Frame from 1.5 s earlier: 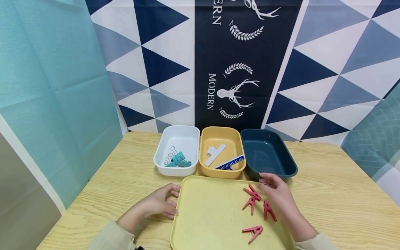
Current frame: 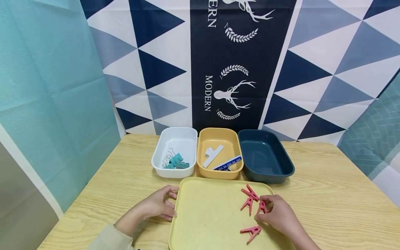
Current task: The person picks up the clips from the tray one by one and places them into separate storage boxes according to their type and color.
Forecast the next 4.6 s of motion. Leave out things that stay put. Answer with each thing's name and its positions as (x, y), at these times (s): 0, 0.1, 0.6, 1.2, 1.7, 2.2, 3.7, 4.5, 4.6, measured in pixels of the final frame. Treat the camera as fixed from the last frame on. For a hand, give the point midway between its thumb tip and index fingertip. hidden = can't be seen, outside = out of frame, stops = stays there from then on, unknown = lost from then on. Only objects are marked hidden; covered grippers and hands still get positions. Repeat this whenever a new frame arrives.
red plastic clothespin: (262, 206) (263, 206) (260, 201) (265, 192) (267, 185) (269, 178) (269, 160) (266, 153) (265, 152)
right hand: (265, 208) (264, 208) (263, 203) (267, 193) (269, 185) (270, 177) (271, 158) (269, 150) (269, 150)

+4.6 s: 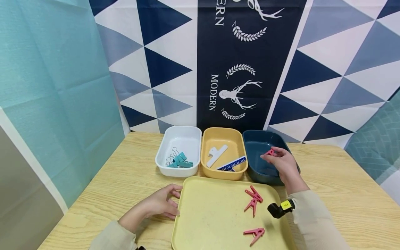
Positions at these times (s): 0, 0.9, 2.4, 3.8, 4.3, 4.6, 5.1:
red plastic clothespin: (271, 153) (271, 150) (259, 159) stops
right hand: (274, 151) (274, 147) (276, 147) (277, 158) (275, 166) (271, 173) (267, 185)

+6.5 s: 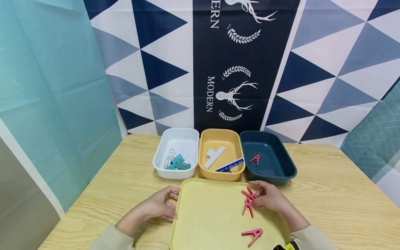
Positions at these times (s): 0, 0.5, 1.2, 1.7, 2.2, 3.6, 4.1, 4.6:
red plastic clothespin: (250, 194) (249, 194) (252, 187) (253, 184) (256, 180) (264, 168) (267, 166) (270, 163)
right hand: (256, 196) (255, 196) (258, 187) (259, 184) (263, 179) (270, 167) (273, 165) (275, 162)

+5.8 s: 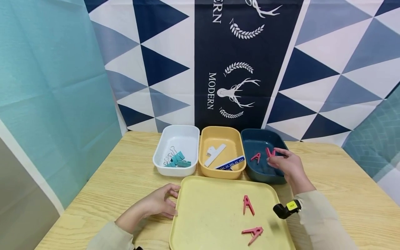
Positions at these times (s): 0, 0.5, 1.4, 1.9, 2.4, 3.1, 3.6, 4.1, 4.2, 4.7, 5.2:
red plastic clothespin: (271, 153) (271, 152) (269, 163) stops
right hand: (278, 153) (278, 152) (278, 148) (278, 146) (276, 146) (274, 150) (271, 157) (271, 167) (271, 170) (268, 179) (261, 189)

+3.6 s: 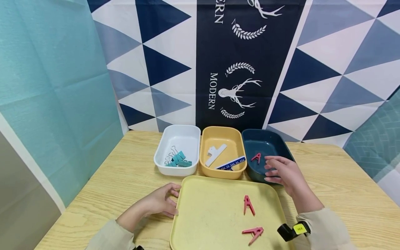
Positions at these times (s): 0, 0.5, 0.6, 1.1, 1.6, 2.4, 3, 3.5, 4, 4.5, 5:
red plastic clothespin: (248, 204) (248, 204) (248, 204) (248, 204) (248, 204) (248, 203) (253, 199) (257, 194) (262, 188) (268, 182) (272, 172)
right hand: (272, 158) (272, 168) (272, 170) (269, 180) (262, 190) (254, 206) (258, 198) (261, 192) (266, 187) (271, 179) (276, 171)

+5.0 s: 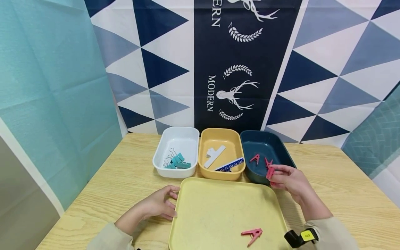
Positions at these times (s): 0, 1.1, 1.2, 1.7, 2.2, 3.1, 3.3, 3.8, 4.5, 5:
red plastic clothespin: (270, 173) (269, 161) (269, 159) (266, 156) (255, 164) stops
right hand: (274, 172) (274, 159) (274, 158) (272, 155) (271, 153) (270, 154) (268, 157) (266, 165) (261, 182) (259, 200)

